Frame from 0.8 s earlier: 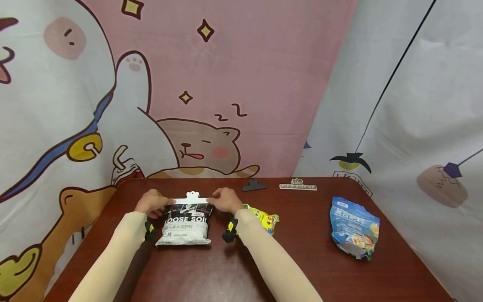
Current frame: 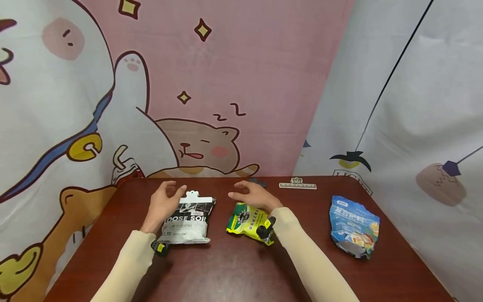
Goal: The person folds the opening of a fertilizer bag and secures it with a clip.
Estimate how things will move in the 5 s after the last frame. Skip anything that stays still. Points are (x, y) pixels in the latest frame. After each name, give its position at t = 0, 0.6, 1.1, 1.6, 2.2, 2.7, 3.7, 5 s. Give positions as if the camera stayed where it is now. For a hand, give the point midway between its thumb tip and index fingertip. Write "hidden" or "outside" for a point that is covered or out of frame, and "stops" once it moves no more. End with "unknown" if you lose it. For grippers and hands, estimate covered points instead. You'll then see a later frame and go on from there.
yellow and green fertilizer bag: (251, 222) (251, 222) (251, 222) (254, 225) (257, 223) (260, 220) (260, 214) (261, 215)
left hand: (184, 184) (212, 201) (235, 229) (241, 233) (244, 229) (245, 224) (245, 209) (247, 205)
right hand: (236, 190) (249, 194) (253, 201) (252, 207) (253, 205) (258, 201) (274, 199) (280, 206)

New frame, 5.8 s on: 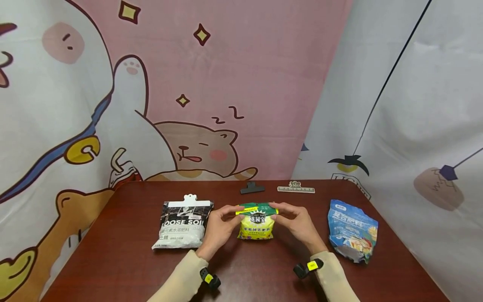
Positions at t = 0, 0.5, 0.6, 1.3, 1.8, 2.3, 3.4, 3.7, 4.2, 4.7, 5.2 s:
left hand: (249, 212) (249, 213) (249, 213) (252, 216) (261, 217) (260, 219) (257, 218) (253, 217) (253, 217) (248, 217) (248, 216)
right hand: (276, 211) (276, 213) (276, 214) (270, 215) (263, 218) (263, 219) (265, 218) (267, 218) (268, 217) (273, 216) (275, 216)

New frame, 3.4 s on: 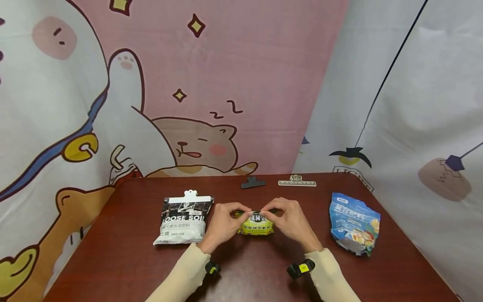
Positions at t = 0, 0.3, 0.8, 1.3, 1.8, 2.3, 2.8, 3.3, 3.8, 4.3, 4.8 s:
left hand: (257, 214) (253, 213) (253, 212) (249, 213) stops
right hand: (266, 213) (268, 213) (269, 212) (274, 211) (276, 211) (278, 211) (280, 207) (276, 193) (275, 186) (271, 184) (264, 182)

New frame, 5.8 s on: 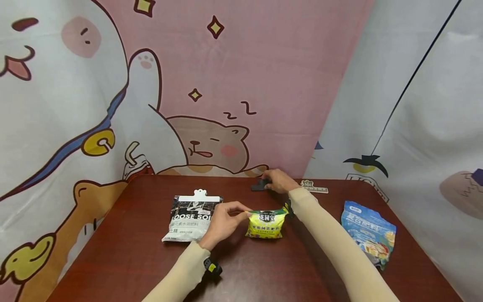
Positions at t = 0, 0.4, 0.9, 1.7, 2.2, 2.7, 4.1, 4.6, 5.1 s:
black clip: (261, 185) (262, 186) (263, 185) (266, 184) (269, 182) (272, 182) (273, 196) (270, 203) (268, 207)
right hand: (269, 184) (270, 184) (268, 182) (272, 182) (276, 179) (279, 178) (284, 194) (282, 200) (279, 204)

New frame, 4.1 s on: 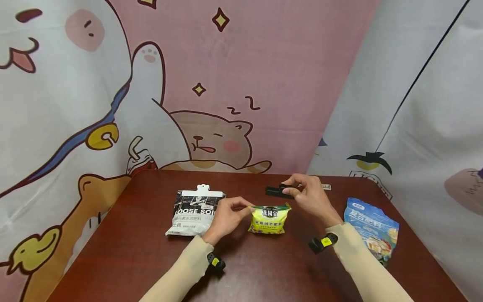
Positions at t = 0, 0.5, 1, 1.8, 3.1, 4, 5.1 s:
black clip: (278, 191) (276, 198) (273, 202) (269, 205) (264, 205) (268, 201) (262, 202)
left hand: (260, 209) (260, 209) (260, 209) (260, 208) (257, 208) (256, 208) (251, 203)
right hand: (288, 189) (286, 195) (283, 199) (278, 203) (271, 205) (287, 198) (281, 204)

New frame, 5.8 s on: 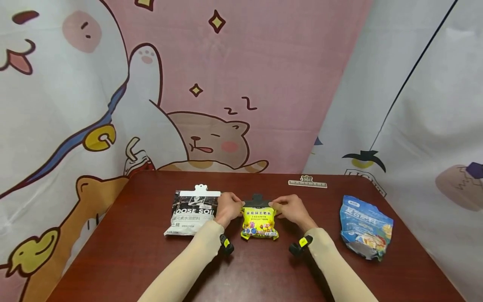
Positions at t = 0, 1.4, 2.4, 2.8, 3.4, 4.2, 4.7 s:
left hand: (248, 204) (256, 193) (302, 193) (321, 198) (337, 200) (350, 203) (351, 203)
right hand: (275, 205) (312, 197) (378, 199) (399, 202) (409, 207) (405, 219) (402, 229)

